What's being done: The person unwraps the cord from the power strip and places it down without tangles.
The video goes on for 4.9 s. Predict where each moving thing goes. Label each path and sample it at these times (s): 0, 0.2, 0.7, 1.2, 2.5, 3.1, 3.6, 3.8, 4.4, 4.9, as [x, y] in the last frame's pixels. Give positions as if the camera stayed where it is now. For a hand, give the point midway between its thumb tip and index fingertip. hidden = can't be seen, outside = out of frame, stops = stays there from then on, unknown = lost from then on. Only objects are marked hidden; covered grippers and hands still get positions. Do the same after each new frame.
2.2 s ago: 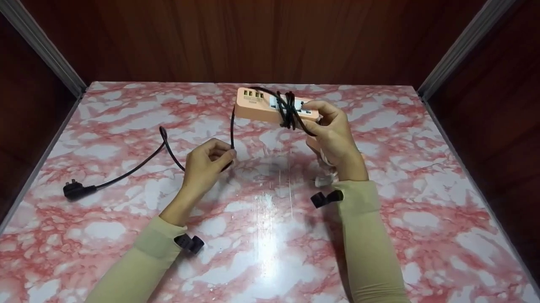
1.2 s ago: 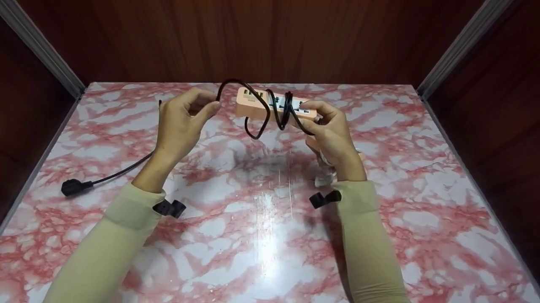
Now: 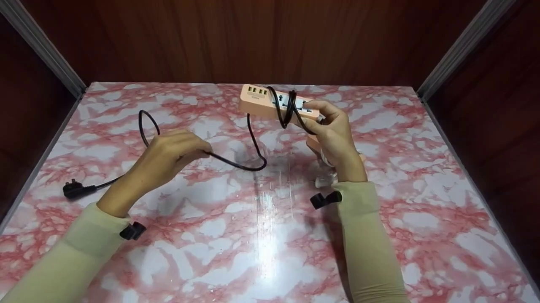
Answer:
black power cord with plug: [204, 152] [202, 162] [195, 177] [188, 187] [193, 192] [193, 192] [168, 197] [171, 198] [166, 198] [161, 197]
left hand: [214, 151] [211, 160] [205, 177] [196, 190] [204, 193] [230, 158] [250, 157] [251, 160] [247, 154] [237, 137]

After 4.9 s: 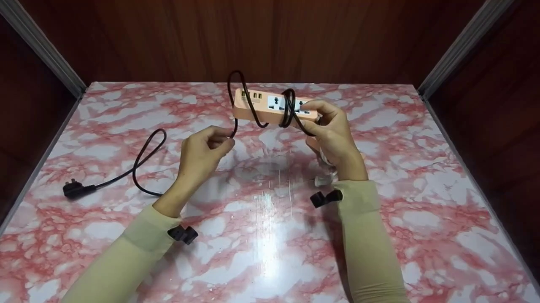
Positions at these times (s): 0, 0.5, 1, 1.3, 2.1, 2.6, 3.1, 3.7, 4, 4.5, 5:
black power cord with plug: [160, 194] [185, 181] [210, 160] [216, 142] [199, 135] [190, 155] [181, 171] [173, 190] [176, 192] [182, 199] [180, 198]
left hand: [237, 135] [226, 112] [218, 90] [214, 91] [198, 130] [191, 152] [186, 169] [186, 191] [187, 196] [190, 199] [210, 187]

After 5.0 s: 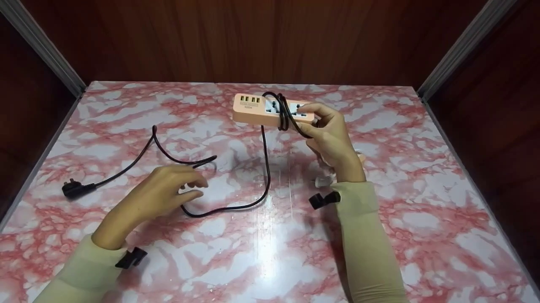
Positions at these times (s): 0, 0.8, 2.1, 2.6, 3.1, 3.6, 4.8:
black power cord with plug: [184, 209] [184, 209] [175, 193] [159, 191] [154, 177] [193, 164] [195, 141]
left hand: [210, 188] [268, 170] [268, 176] [249, 156] [231, 121] [227, 97] [203, 133]

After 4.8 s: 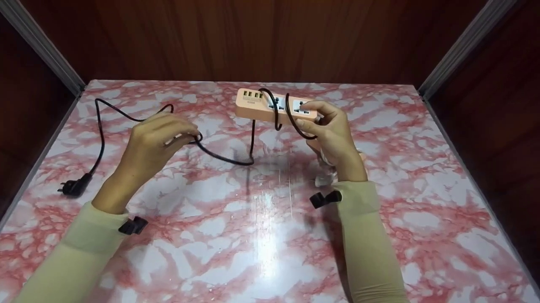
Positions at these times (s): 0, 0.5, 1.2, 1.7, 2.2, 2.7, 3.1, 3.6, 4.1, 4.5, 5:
black power cord with plug: [194, 140] [174, 142] [166, 152] [167, 158] [175, 159] [176, 157] [176, 157] [176, 157] [178, 159] [174, 159] [171, 149]
left hand: [202, 132] [193, 165] [191, 186] [196, 197] [201, 195] [219, 174] [244, 165] [258, 165] [266, 165] [260, 164] [249, 149]

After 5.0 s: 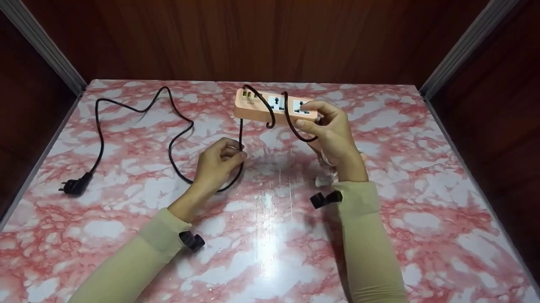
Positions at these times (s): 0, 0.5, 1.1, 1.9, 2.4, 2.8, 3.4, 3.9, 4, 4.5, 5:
black power cord with plug: [170, 150] [174, 125] [165, 93] [168, 93] [159, 107] [152, 123] [145, 139] [148, 145] stops
left hand: [249, 149] [234, 125] [222, 103] [213, 118] [202, 137] [194, 158] [188, 178] [186, 189] [186, 189] [193, 176] [215, 166]

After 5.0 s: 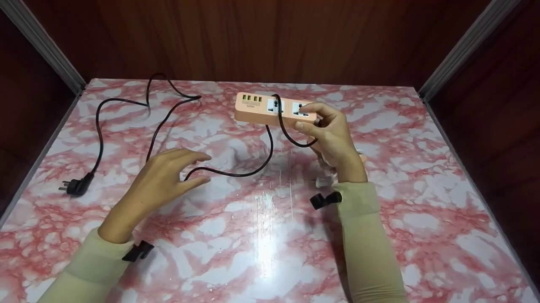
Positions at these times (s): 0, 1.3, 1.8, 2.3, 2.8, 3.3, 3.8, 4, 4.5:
black power cord with plug: [151, 146] [151, 149] [149, 151] [147, 152] [146, 149] [145, 148] [174, 130] [172, 130] [168, 168]
left hand: [215, 167] [260, 169] [253, 159] [240, 141] [225, 124] [208, 112] [202, 106] [200, 106] [198, 109]

